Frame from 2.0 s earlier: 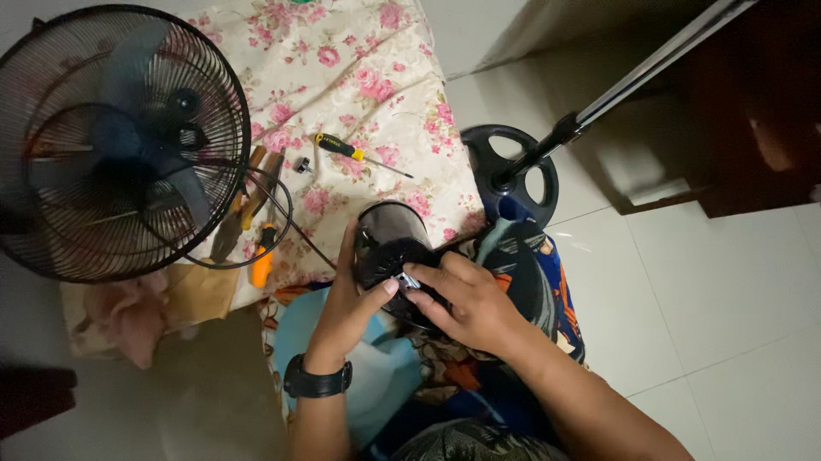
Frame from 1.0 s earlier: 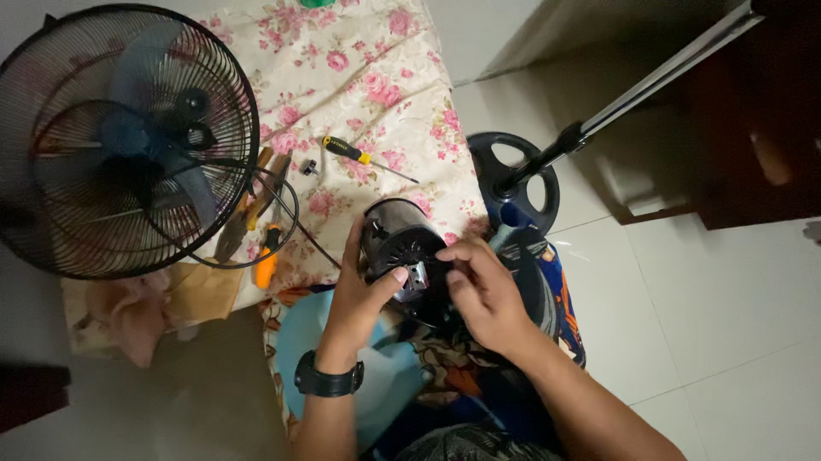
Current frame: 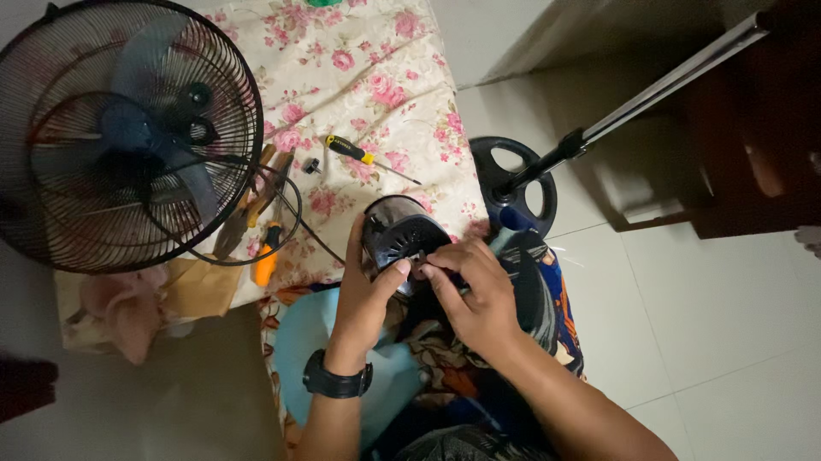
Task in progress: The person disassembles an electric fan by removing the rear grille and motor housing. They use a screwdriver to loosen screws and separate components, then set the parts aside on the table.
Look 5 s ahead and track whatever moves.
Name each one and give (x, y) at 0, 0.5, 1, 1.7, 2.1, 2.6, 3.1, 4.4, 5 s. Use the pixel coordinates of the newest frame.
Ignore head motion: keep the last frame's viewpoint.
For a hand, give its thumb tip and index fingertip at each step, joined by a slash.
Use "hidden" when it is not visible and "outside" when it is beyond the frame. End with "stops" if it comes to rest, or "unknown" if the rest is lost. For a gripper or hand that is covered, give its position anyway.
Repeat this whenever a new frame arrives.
right hand: (428, 271)/(435, 261) (418, 271)/(426, 257) (424, 272)/(430, 259) (423, 279)/(431, 266) (424, 282)/(427, 270) (418, 276)/(431, 268) (417, 274)/(419, 259) (408, 260)/(409, 249) (406, 267)/(410, 253)

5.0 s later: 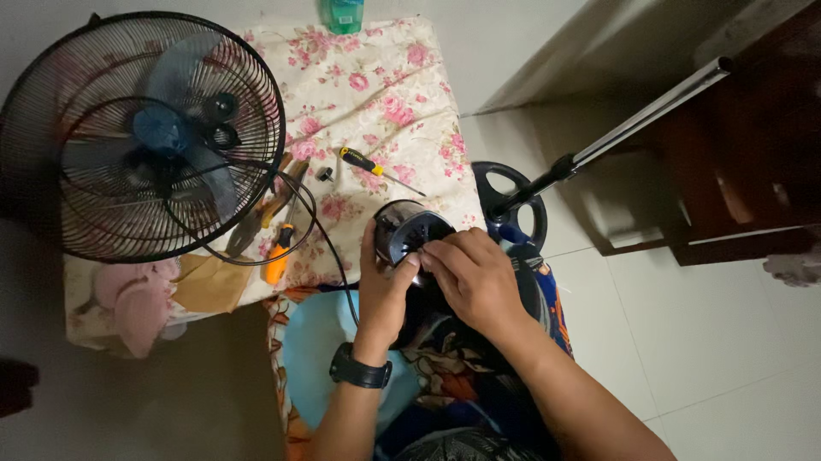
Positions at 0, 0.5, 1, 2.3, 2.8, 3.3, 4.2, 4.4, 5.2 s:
black fan motor housing: (410, 236) (411, 233) (410, 233) (405, 231) (396, 230) (395, 224) stops
small silver metal bracket: hidden hidden hidden (413, 248) (408, 238) (402, 231) (402, 218) stops
left hand: (413, 258)/(375, 221) (418, 258)/(375, 220) (413, 257)/(372, 221) (407, 252)/(370, 218) (389, 243)/(359, 219) (385, 231)/(356, 210) (382, 220)/(368, 200) (385, 218)/(371, 197) (389, 217)/(379, 194)
right hand: (424, 260)/(430, 246) (428, 256)/(439, 249) (426, 259)/(430, 245) (416, 249)/(424, 237) (425, 245)/(421, 230) (416, 230)/(401, 218) (408, 234)/(399, 206) stops

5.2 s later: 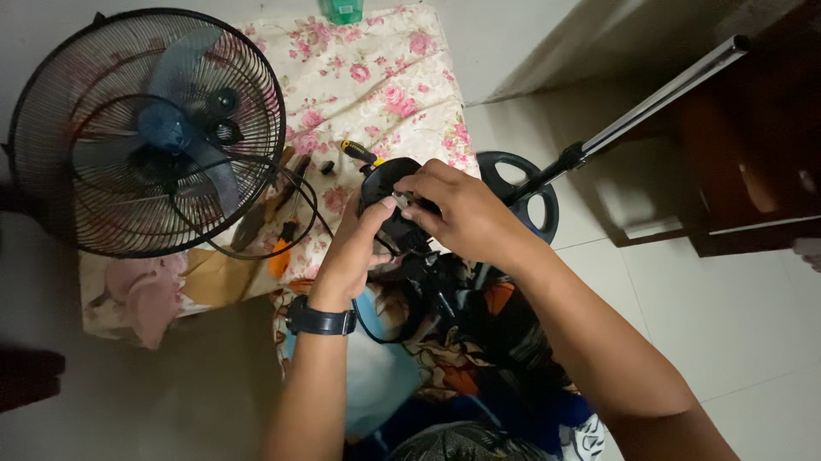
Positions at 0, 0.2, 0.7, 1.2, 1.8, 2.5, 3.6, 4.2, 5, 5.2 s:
black fan motor housing: (396, 207) (397, 207) (395, 211) (396, 218) (399, 226) (400, 224) (402, 218) (400, 217) (396, 223) (385, 239)
small silver metal bracket: (403, 200) (402, 201) (400, 204) (403, 219) (407, 233) (406, 231) (406, 217) (408, 222) (411, 215) (455, 159)
left hand: (386, 203)/(379, 182) (388, 203)/(379, 184) (386, 207)/(375, 184) (390, 224)/(367, 191) (394, 234)/(375, 195) (391, 232)/(367, 197) (387, 216)/(370, 198) (387, 213)/(369, 196) (370, 218)/(370, 197) (349, 239)/(361, 217)
right hand: (407, 216)/(397, 188) (406, 215)/(395, 187) (407, 221)/(395, 192) (408, 237)/(398, 203) (413, 251)/(413, 226) (412, 250)/(409, 224) (411, 225)/(411, 208) (417, 226)/(424, 213) (432, 231)/(429, 219) (463, 167)/(463, 164)

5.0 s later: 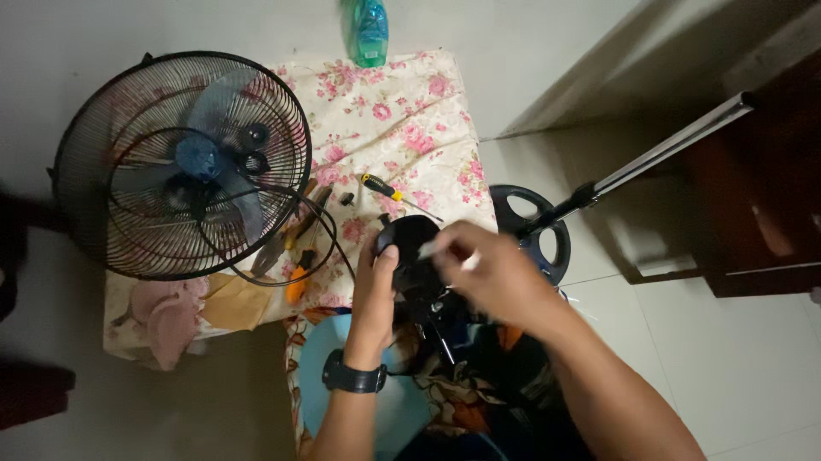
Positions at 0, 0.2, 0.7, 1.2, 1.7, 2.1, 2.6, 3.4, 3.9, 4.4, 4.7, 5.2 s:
black fan motor housing: (412, 255) (401, 270) (387, 294) (417, 263) (415, 252) (415, 253) (413, 248) (413, 251) (410, 248) stops
small silver metal bracket: (428, 250) (471, 195) (439, 212) (431, 208) stops
left hand: (388, 250)/(388, 228) (366, 270)/(378, 247) (351, 303)/(377, 293) (398, 265)/(379, 240) (403, 258)/(378, 234) (400, 256)/(380, 234) (401, 251)/(380, 229) (397, 250)/(376, 231) (397, 251)/(376, 230) (394, 248)/(374, 230) (393, 246)/(374, 229) (384, 243)/(372, 225)
right hand: (448, 266)/(445, 254) (479, 202)/(479, 200) (435, 225)/(438, 212) (456, 254)/(456, 247) (426, 268)/(427, 253) (430, 272)/(429, 256) (422, 262)/(428, 250) (426, 265)/(419, 245) (426, 268)/(415, 248) (414, 258)/(419, 246) (419, 262)/(412, 235) (413, 256)/(412, 240)

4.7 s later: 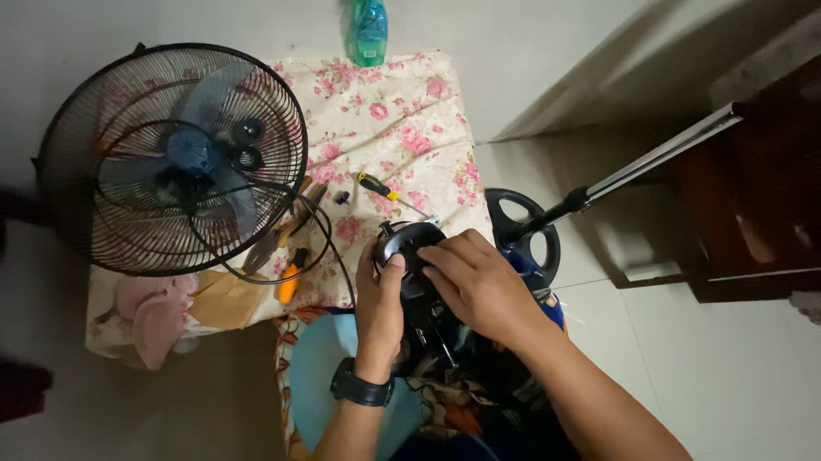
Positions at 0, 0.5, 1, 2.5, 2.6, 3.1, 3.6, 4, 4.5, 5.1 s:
left hand: (396, 259)/(375, 239) (387, 255)/(374, 236) (387, 252)/(382, 232) (385, 242)/(373, 229) (386, 241)/(376, 227) (386, 239)/(380, 221) (384, 237)/(387, 223) (386, 235)/(389, 227) (384, 235)/(386, 221) (383, 232)/(383, 219)
right hand: (426, 278)/(419, 250) (419, 272)/(419, 255) (428, 273)/(415, 252) (407, 251)/(420, 242) (405, 256)/(417, 241) (422, 256)/(412, 240) (411, 249)/(415, 237) (427, 248)/(412, 230) (420, 246)/(413, 234) (422, 239)/(417, 225)

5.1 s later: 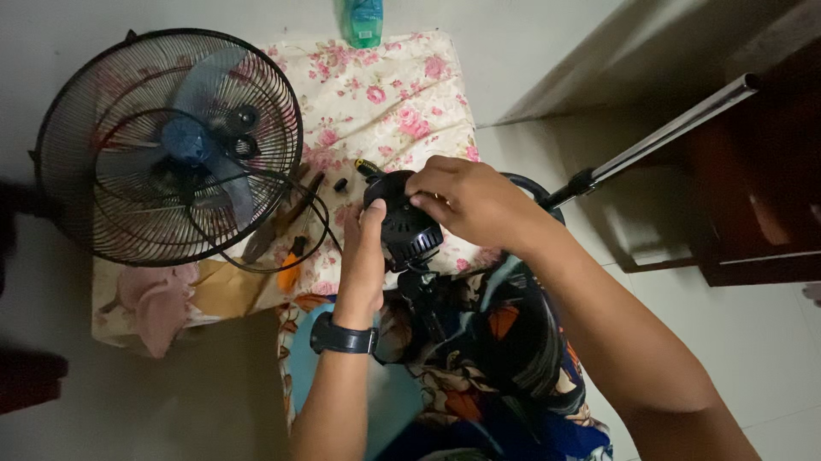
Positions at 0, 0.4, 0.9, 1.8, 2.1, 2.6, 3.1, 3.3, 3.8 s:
left hand: (375, 205)/(376, 194) (380, 205)/(379, 197) (382, 207)/(378, 196) (383, 210)/(371, 197) (383, 211)/(368, 200) (387, 214)/(364, 201) (389, 222)/(365, 208) (387, 221)/(365, 208) (374, 215)/(369, 200)
right hand: (413, 208)/(408, 195) (410, 213)/(407, 200) (406, 218)/(416, 204) (409, 221)/(410, 207) (409, 224)/(412, 210) (413, 224)/(415, 213) (409, 228)/(422, 220) (407, 227)/(422, 218) (424, 226)/(415, 207)

